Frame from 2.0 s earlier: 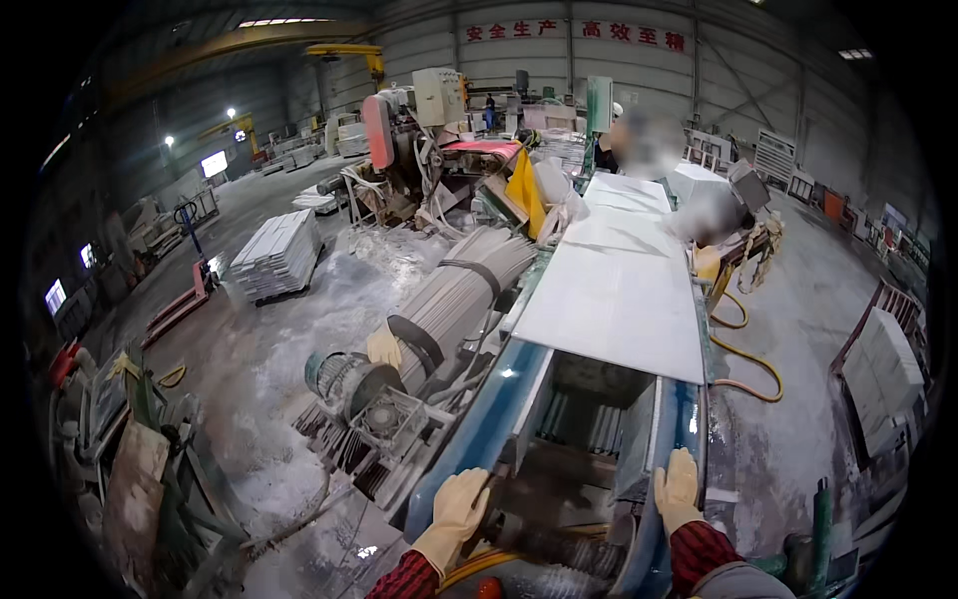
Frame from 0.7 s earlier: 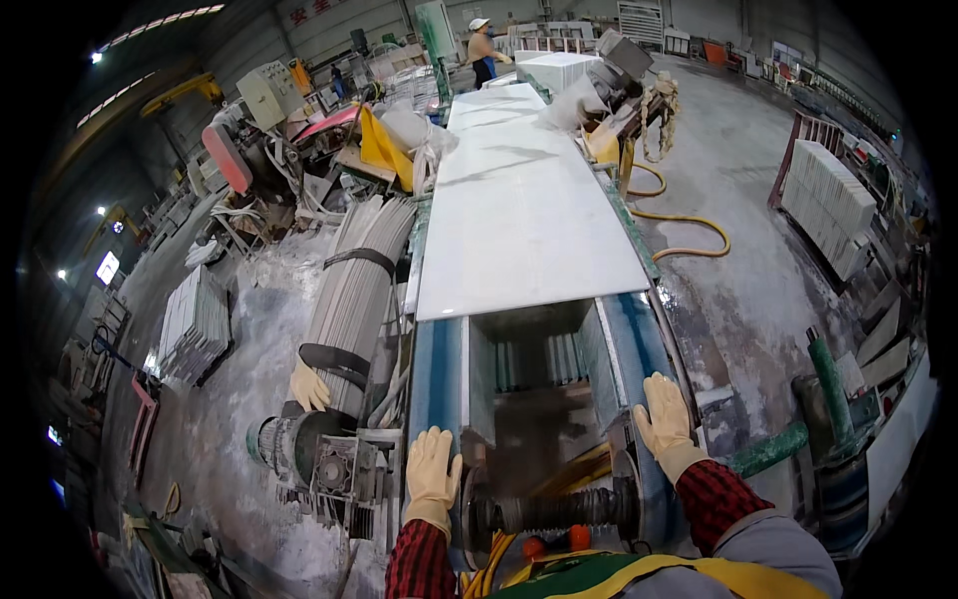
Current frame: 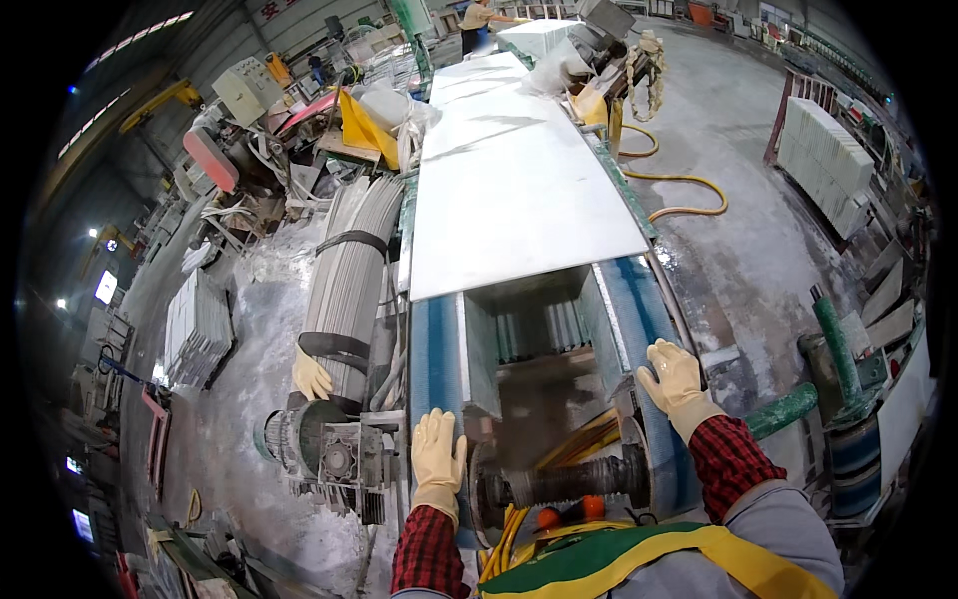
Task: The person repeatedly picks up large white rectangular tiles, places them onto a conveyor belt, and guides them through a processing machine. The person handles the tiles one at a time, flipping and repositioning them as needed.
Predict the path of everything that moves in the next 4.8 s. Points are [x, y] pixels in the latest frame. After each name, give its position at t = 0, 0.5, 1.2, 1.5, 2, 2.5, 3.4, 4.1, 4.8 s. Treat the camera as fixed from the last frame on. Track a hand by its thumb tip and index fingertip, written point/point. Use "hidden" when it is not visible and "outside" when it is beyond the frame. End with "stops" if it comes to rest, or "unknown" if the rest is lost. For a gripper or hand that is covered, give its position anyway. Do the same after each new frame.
right hand: [647, 371]/[654, 350] [650, 370]/[653, 346] [652, 374]/[654, 350] [653, 376]/[655, 350] [655, 378]/[656, 352] [655, 381]/[657, 354] [656, 385]/[658, 359] stops

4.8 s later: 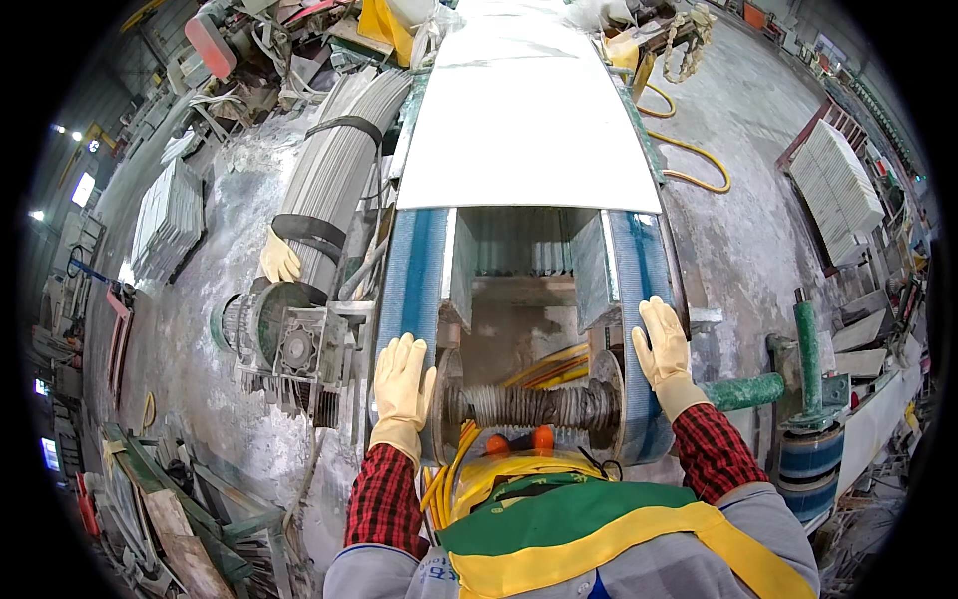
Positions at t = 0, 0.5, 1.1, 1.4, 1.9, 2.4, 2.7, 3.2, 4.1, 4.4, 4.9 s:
left hand: [429, 370]/[420, 343] [426, 371]/[420, 348] [427, 377]/[420, 352] [427, 377]/[420, 354] [426, 381]/[419, 358] [424, 341]/[417, 318] [430, 350]/[422, 324] [427, 352]/[419, 326] [427, 357]/[419, 331] stops

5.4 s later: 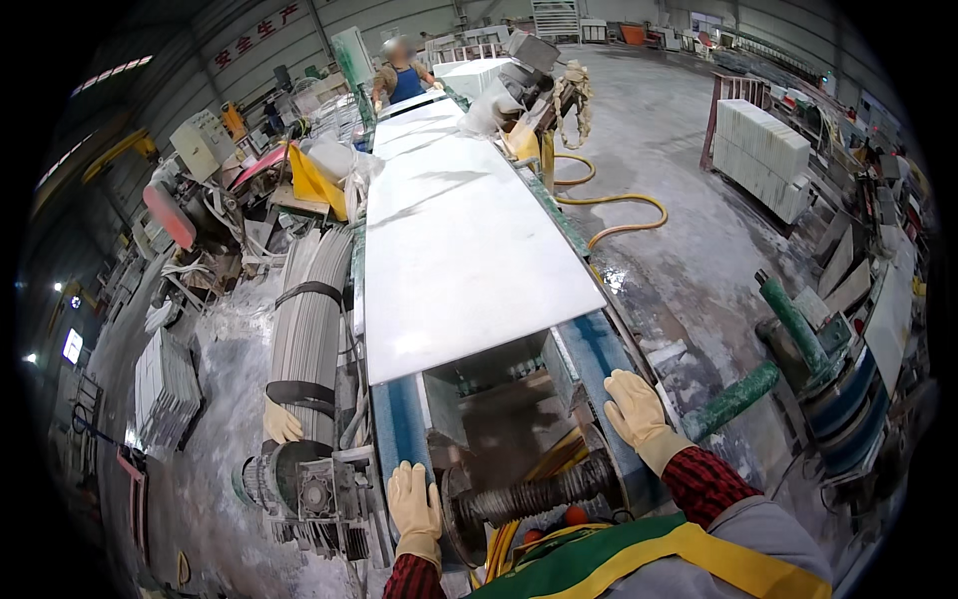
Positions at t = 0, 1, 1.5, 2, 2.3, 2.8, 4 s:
large white rectangular tile: [476, 292] [476, 292] [476, 292] [476, 292] [476, 292] [473, 317] [552, 475]
left hand: [433, 487]/[419, 468] [425, 493]/[417, 472] [424, 500]/[416, 478] [433, 501]/[419, 482] [437, 502]/[427, 484] [439, 504]/[427, 488] [487, 445]/[461, 427]
right hand: [612, 404]/[611, 384] [603, 412]/[606, 392] [610, 409]/[606, 395] [602, 414]/[602, 395] [513, 376]/[512, 379] [508, 339]/[506, 339] [567, 532]/[555, 530]

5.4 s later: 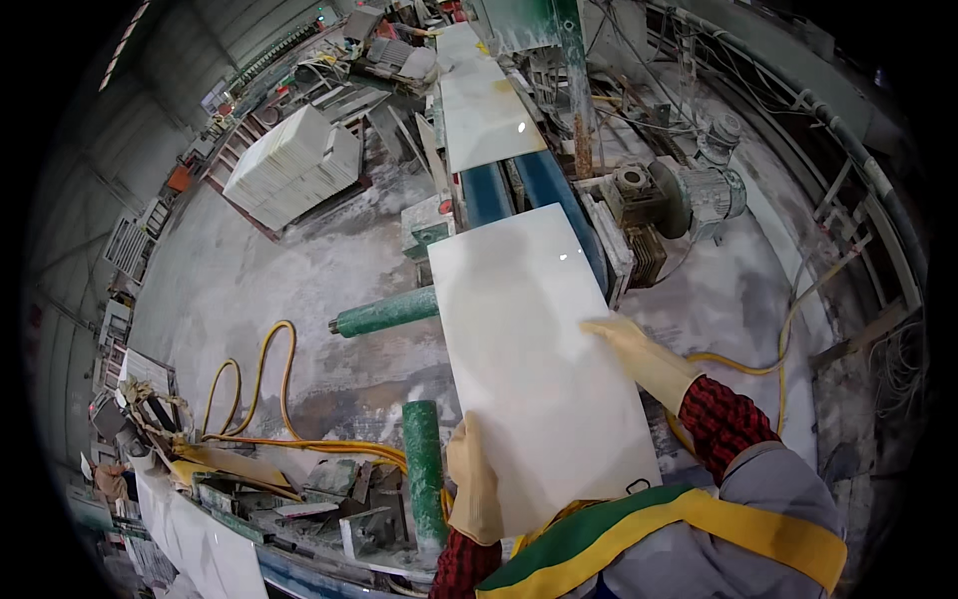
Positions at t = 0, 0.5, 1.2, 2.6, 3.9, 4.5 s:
large white rectangular tile: [536, 367] [519, 265] [517, 231] [505, 186] [508, 226] [508, 226]
left hand: [467, 415]/[476, 417] [475, 313]/[481, 326] [476, 284]/[465, 265] [522, 249]/[513, 226] outside outside
right hand: [582, 331]/[580, 328] [604, 274]/[577, 253] [603, 304]/[609, 315] [544, 234]/[544, 209] [515, 367]/[497, 355] outside

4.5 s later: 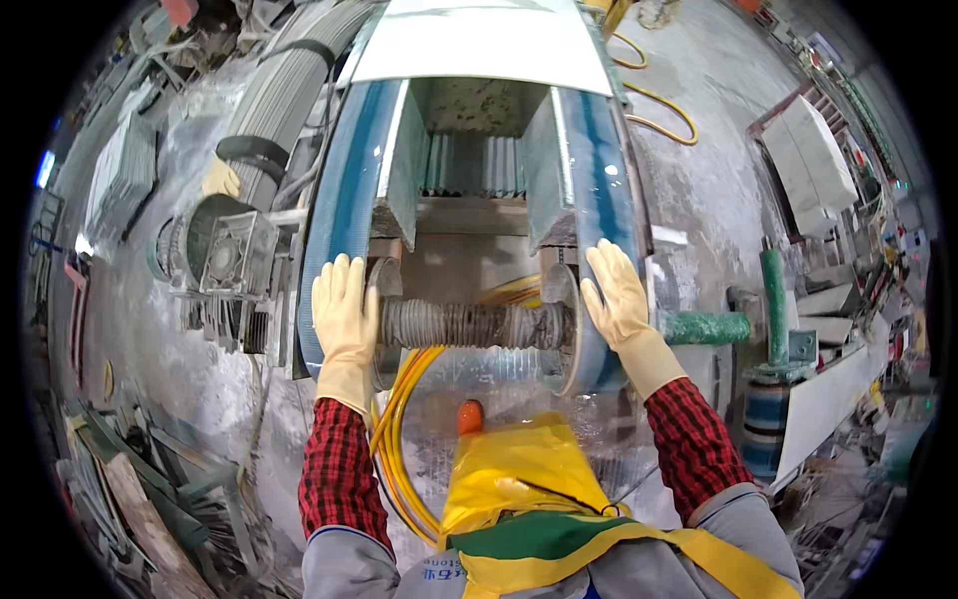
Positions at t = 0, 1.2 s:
left hand: [363, 290]/[352, 263] [370, 314]/[358, 286]

